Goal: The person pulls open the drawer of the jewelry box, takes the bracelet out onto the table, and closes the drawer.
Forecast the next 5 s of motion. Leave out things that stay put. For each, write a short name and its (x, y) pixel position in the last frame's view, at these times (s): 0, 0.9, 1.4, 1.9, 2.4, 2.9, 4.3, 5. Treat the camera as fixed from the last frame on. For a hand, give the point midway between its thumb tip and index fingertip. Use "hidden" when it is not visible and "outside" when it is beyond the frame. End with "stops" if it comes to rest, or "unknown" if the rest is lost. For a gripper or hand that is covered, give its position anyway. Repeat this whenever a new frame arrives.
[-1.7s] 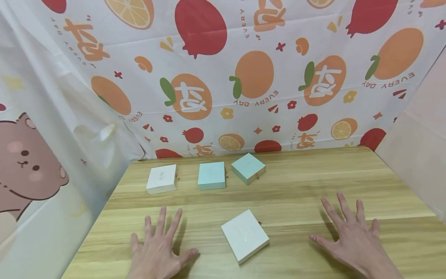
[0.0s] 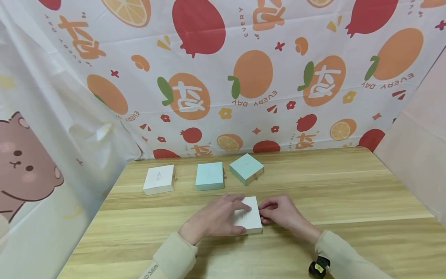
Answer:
right hand: (247, 212) (253, 213) (256, 212) (257, 212) (260, 212) (262, 211) (266, 210) (268, 211)

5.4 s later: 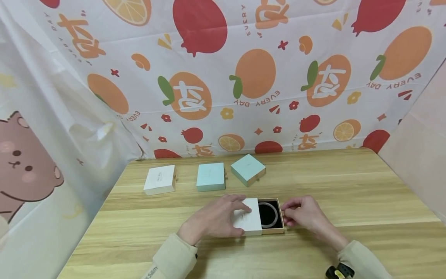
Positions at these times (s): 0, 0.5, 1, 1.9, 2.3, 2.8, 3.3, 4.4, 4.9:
pale pink bangle bracelet: (268, 215) (268, 215) (268, 215) (270, 216) (270, 214) (276, 213) (277, 213) (309, 190) (319, 180)
right hand: (272, 213) (274, 213) (276, 212) (266, 213) (267, 208) (270, 207) (273, 207) (308, 187) (316, 180)

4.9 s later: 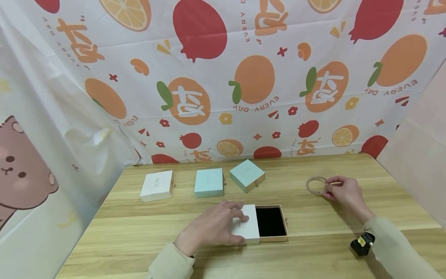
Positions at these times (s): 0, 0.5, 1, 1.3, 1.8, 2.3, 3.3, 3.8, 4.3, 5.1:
pale pink bangle bracelet: (318, 185) (327, 178) (334, 177) stops
right hand: (316, 186) (322, 182) (327, 183) (326, 182) (305, 189) (277, 212) (273, 217) stops

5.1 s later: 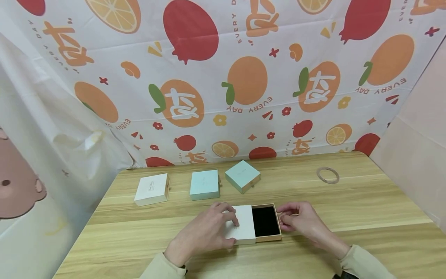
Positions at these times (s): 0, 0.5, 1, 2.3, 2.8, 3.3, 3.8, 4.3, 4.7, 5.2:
white jewelry box with drawer: (247, 224) (247, 224) (246, 225) (244, 225) (242, 225) (240, 225) (240, 224) (265, 210) (282, 195) (293, 185)
left hand: (224, 237) (224, 237) (224, 237) (224, 236) (224, 236) (224, 236) (224, 235) (251, 219) (269, 202) (283, 191)
right hand: (268, 217) (265, 218) (262, 218) (255, 218) (249, 219) (244, 219) (243, 218) (281, 210) (304, 208) (310, 208)

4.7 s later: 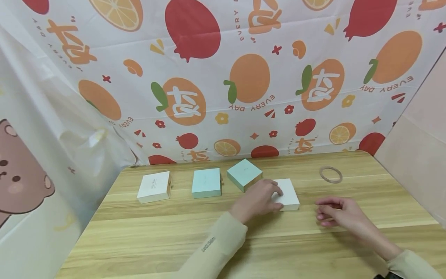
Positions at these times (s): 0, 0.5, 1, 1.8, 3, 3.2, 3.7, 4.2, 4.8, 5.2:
white jewelry box with drawer: (284, 195) (295, 184) (300, 182) (305, 179) stops
mint green jewelry box with drawer: (245, 174) (245, 174) (245, 174) (245, 174) (245, 174) (245, 174) (248, 183) (245, 207) (239, 227) (240, 227)
left hand: (271, 201) (285, 190) (289, 188) (295, 184) (277, 171) (248, 176) (236, 189) (239, 216) (230, 234) (229, 234)
right hand: (306, 207) (312, 208) (318, 209) (320, 211) (317, 211) (314, 210) (310, 210) (304, 214) (299, 219) (294, 221)

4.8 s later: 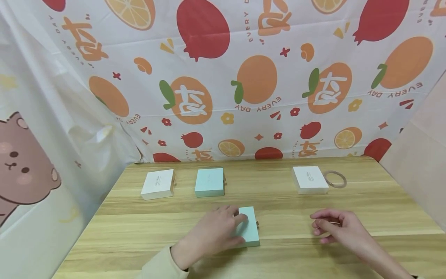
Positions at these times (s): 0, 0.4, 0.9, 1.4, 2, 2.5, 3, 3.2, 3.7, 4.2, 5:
right hand: (302, 221) (297, 224) (279, 225) (252, 222) (242, 225) (242, 225) (243, 225) (243, 226) (247, 225) (252, 225) (257, 227)

